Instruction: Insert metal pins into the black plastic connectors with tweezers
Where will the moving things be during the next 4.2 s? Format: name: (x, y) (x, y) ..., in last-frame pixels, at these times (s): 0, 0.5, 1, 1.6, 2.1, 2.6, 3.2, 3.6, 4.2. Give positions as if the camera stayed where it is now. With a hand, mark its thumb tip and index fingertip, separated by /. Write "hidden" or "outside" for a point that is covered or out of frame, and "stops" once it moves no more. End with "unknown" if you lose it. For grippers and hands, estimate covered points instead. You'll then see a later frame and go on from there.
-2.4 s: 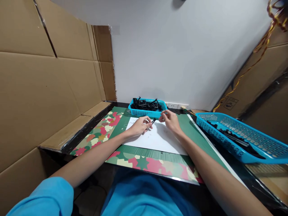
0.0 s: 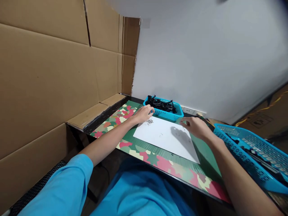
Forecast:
black plastic connector: hidden hidden (155, 97) (164, 120) (166, 119) (170, 125) (169, 123) (169, 123) (167, 119)
left hand: (152, 114)/(154, 114) (148, 104)/(148, 102) (156, 97)/(154, 97) (163, 119)/(159, 117) (166, 117)/(162, 115) (171, 121)/(169, 123) (173, 119)/(168, 124) (172, 119)/(168, 124) (170, 116)/(167, 119)
right hand: (180, 123)/(181, 124) (169, 132)/(169, 134) (164, 133)/(164, 135) (166, 135)/(166, 134) (169, 129)/(170, 130) (175, 122)/(174, 122) (174, 121)/(175, 123) (174, 120)/(174, 122) (170, 125)/(169, 126)

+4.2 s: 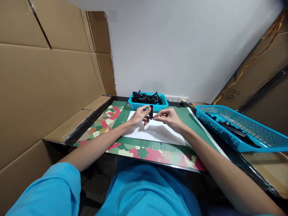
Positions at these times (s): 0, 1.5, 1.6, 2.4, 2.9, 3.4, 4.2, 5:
black plastic connector: (151, 112) (152, 115) (152, 115) (151, 112) (151, 114) (154, 120) stops
left hand: (152, 108)/(152, 111) (154, 112)/(154, 112) (153, 111)/(154, 111) (153, 110)/(153, 110) (154, 111)/(153, 112) (158, 115)/(157, 121) (157, 116)/(157, 122) (156, 117)/(155, 123)
right hand: (153, 118)/(154, 118) (154, 121)/(154, 120) (154, 121)/(154, 120) (156, 118)/(157, 118) (156, 121)/(154, 121) (159, 115)/(159, 115) (159, 115)/(159, 116) (158, 119)/(157, 118)

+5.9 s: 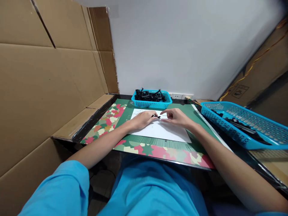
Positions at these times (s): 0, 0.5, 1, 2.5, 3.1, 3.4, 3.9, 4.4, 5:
black plastic connector: (156, 116) (157, 118) (156, 117) (157, 118) (149, 109) (148, 110) (153, 108) (153, 106) (134, 97)
left hand: (157, 118)/(159, 118) (158, 120)/(158, 120) (157, 119)/(157, 119) (157, 118)/(157, 118) (153, 109)/(154, 109) (153, 110)/(155, 110) (153, 110)/(158, 106) (154, 110)/(155, 102) (136, 98)/(136, 95)
right hand: (162, 118)/(161, 116) (162, 111)/(162, 113) (160, 110)/(161, 113) (160, 109)/(162, 113) (152, 125)/(154, 125) (152, 123)/(153, 125) (169, 116)/(170, 118) (168, 119)/(168, 120) (141, 118)/(141, 118)

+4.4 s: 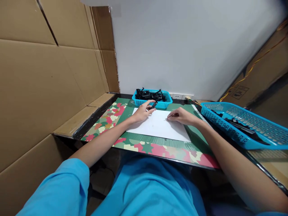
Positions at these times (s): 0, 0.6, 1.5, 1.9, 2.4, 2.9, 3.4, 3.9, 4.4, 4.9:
black plastic connector: (153, 106) (134, 97) (140, 100) (143, 102) (149, 110) (151, 112) (154, 110) (146, 103) stops
left hand: (154, 109)/(155, 102) (136, 98)/(136, 94) (142, 103)/(143, 97) (147, 103)/(146, 100) (151, 100)/(151, 108) (153, 102)/(153, 111) (154, 103)/(153, 108) (153, 105)/(149, 103) (150, 104)/(147, 103) (150, 105)/(148, 104)
right hand: (167, 119)/(168, 120) (141, 118)/(141, 118) (148, 121)/(149, 121) (151, 118)/(154, 119) (154, 107)/(156, 108) (153, 106)/(154, 108) (154, 104)/(157, 107) (155, 111)/(158, 113) (159, 122)/(159, 123) (160, 123)/(159, 123)

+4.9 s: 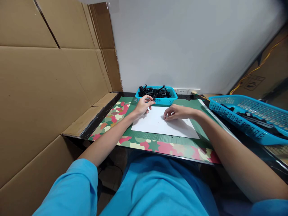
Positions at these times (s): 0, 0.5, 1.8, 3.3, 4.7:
black plastic connector: (151, 99) (151, 99) (156, 101) (159, 100) (159, 101)
left hand: (155, 102)/(153, 100) (154, 101)/(152, 100) (160, 104)/(160, 106) (162, 102)/(157, 107) (160, 102)/(161, 100)
right hand: (166, 119)/(165, 119) (170, 115)/(171, 115) (170, 111)/(172, 113) (160, 105)/(160, 106) (162, 105)/(161, 108)

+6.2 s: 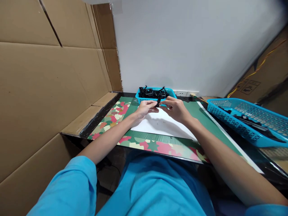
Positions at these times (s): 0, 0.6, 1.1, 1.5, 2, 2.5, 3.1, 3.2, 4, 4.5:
black plastic connector: (158, 102) (157, 102) (158, 103) (157, 104) (157, 105) (157, 106) (157, 107) (157, 107) (156, 108) (157, 104)
right hand: (162, 105)/(160, 106) (169, 97)/(169, 99) (165, 98)/(166, 101) (162, 100)/(165, 103) (163, 99)/(165, 102) (163, 103)/(164, 104) (164, 102)/(166, 104) (163, 103)/(165, 105) (161, 105)/(164, 107) (166, 100)/(167, 102)

